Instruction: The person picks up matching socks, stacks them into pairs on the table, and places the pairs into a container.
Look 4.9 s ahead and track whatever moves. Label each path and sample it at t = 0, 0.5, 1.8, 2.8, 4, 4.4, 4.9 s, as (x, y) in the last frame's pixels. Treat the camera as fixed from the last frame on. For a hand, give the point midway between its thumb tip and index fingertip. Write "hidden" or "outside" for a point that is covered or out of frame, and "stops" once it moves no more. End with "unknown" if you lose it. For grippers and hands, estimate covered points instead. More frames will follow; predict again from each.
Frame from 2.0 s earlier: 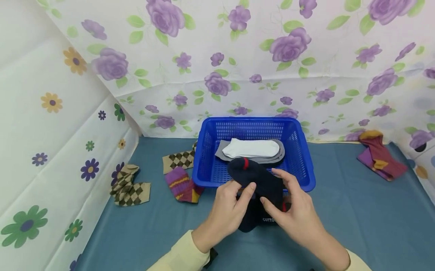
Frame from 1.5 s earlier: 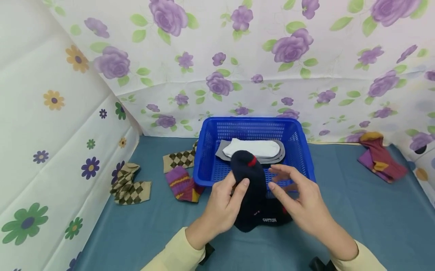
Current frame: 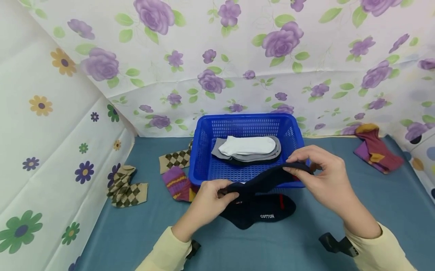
navy sock with red stripe: (264, 181) (259, 181) (255, 208) (253, 210) stops
left hand: (236, 191) (224, 182) (225, 206) (219, 203) (220, 200) (225, 198) (227, 200)
right hand: (283, 165) (286, 169) (292, 208) (285, 203) (282, 202) (276, 204) (270, 209)

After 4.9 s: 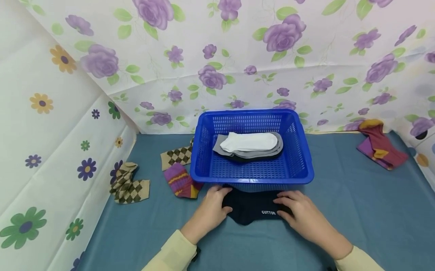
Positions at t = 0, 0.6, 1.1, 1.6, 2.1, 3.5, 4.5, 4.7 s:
navy sock with red stripe: (254, 205) (254, 205) (254, 208) (255, 215) (257, 211) (249, 136) stops
navy sock with red stripe: hidden hidden hidden (255, 221) (257, 217) (249, 140) stops
left hand: (229, 196) (224, 185) (225, 192) (223, 207) (219, 202) (220, 129) (219, 134) (220, 130)
right hand: (271, 205) (280, 195) (279, 201) (280, 210) (281, 205) (270, 128) stops

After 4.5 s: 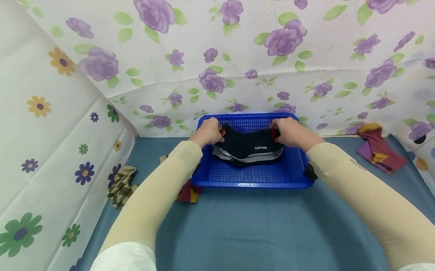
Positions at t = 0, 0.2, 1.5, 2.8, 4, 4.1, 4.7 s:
maroon, purple and yellow sock: (379, 151) (379, 151) (379, 151) (379, 151) (379, 151) (379, 151) (360, 146)
left hand: (219, 137) (220, 134) (230, 145) (242, 191) (236, 203) stops
right hand: (270, 134) (270, 131) (268, 140) (271, 192) (352, 141) (356, 145) (351, 160)

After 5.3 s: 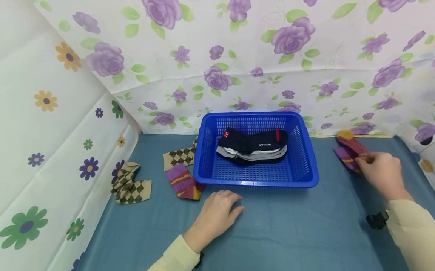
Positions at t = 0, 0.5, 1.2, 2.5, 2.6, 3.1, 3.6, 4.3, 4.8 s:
maroon, purple and yellow sock: (351, 151) (350, 140) (332, 140) (279, 188) (280, 189) (298, 181) (292, 184) (272, 211) (268, 214)
left hand: (240, 201) (242, 201) (254, 197) (268, 181) (271, 184) (257, 193) (239, 194) (220, 198) (216, 200)
right hand: (350, 158) (348, 141) (321, 150) (264, 179) (266, 180) (301, 164) (313, 169) (309, 200) (301, 204)

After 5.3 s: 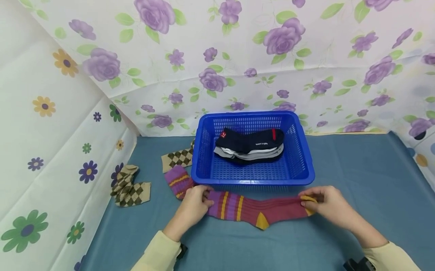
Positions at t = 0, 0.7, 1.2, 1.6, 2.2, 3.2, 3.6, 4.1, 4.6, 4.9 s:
maroon, purple and yellow sock: (179, 182) (179, 182) (179, 182) (179, 182) (188, 185) (185, 184) (182, 183) (192, 174) (255, 187) (262, 182)
left hand: (211, 194) (221, 201) (221, 203) (218, 198) (188, 174) (188, 190) (176, 183) (190, 168) (248, 175) (253, 173)
right hand: (294, 198) (287, 202) (291, 202) (294, 199) (292, 201) (289, 204) (288, 205) (280, 192) (255, 184) (264, 175)

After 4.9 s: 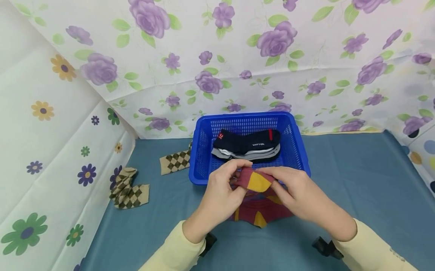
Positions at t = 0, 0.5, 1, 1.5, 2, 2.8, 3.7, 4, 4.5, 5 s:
maroon, purple and yellow sock: (258, 212) (258, 212) (258, 212) (258, 212) (258, 212) (258, 212) (258, 212) (258, 212) (258, 212) (258, 222)
maroon, purple and yellow sock: (255, 181) (257, 174) (257, 182) (255, 199) (257, 208) (258, 209) (257, 205) stops
left hand: (248, 173) (246, 171) (244, 183) (222, 196) (210, 205) (203, 199) (206, 201) (204, 202) (243, 215) (248, 214)
right hand: (259, 175) (269, 175) (268, 177) (275, 206) (293, 213) (301, 203) (293, 203) (292, 206) (264, 220) (261, 217)

